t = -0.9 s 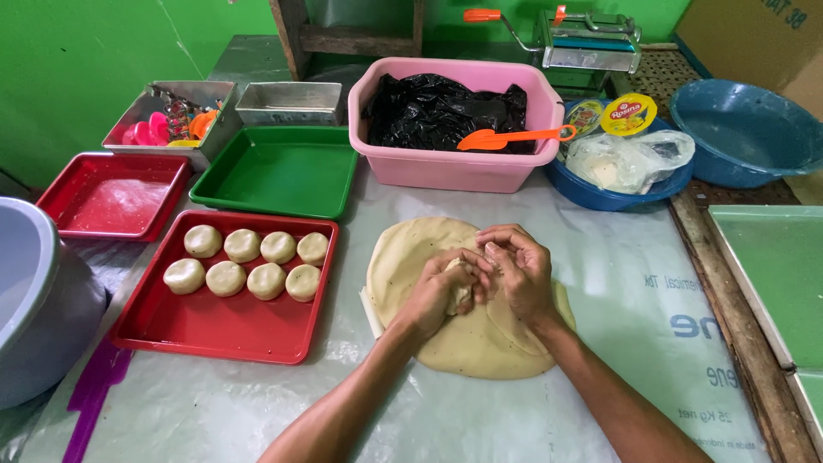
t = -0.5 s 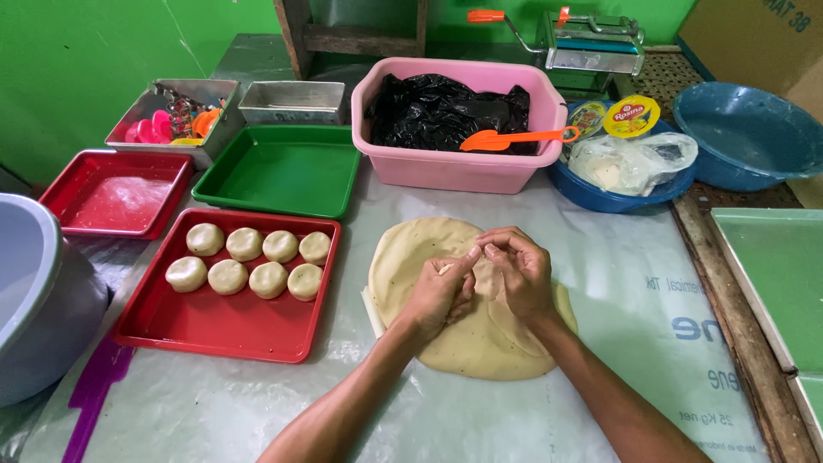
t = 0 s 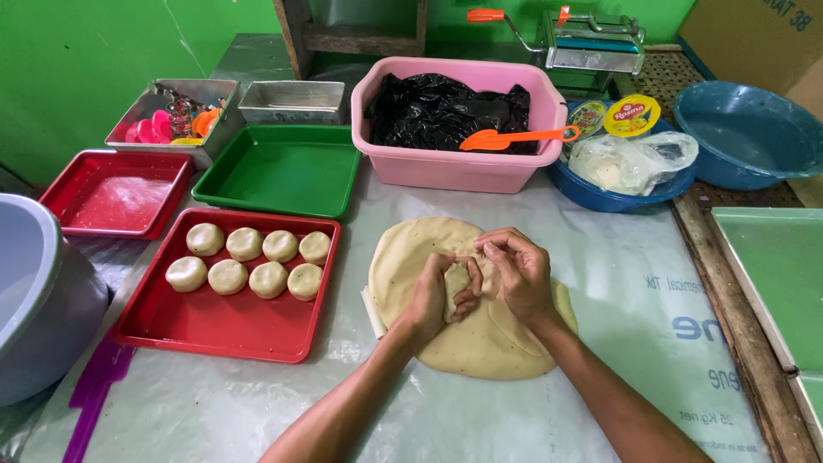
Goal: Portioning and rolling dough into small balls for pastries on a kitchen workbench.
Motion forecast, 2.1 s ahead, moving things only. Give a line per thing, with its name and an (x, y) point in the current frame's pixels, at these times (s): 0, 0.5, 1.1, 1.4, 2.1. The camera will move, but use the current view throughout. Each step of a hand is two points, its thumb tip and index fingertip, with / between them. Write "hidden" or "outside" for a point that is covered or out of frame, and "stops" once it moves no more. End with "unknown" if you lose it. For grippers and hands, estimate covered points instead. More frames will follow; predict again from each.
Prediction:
left hand: (457, 253)/(480, 287) (467, 269)/(485, 263) (501, 299)/(491, 253) (483, 268)/(490, 241) (486, 253)/(485, 293)
right hand: (487, 244)/(477, 251) (486, 246)/(475, 253) (486, 249)/(477, 247) (486, 246)/(480, 233) (492, 241)/(487, 228)

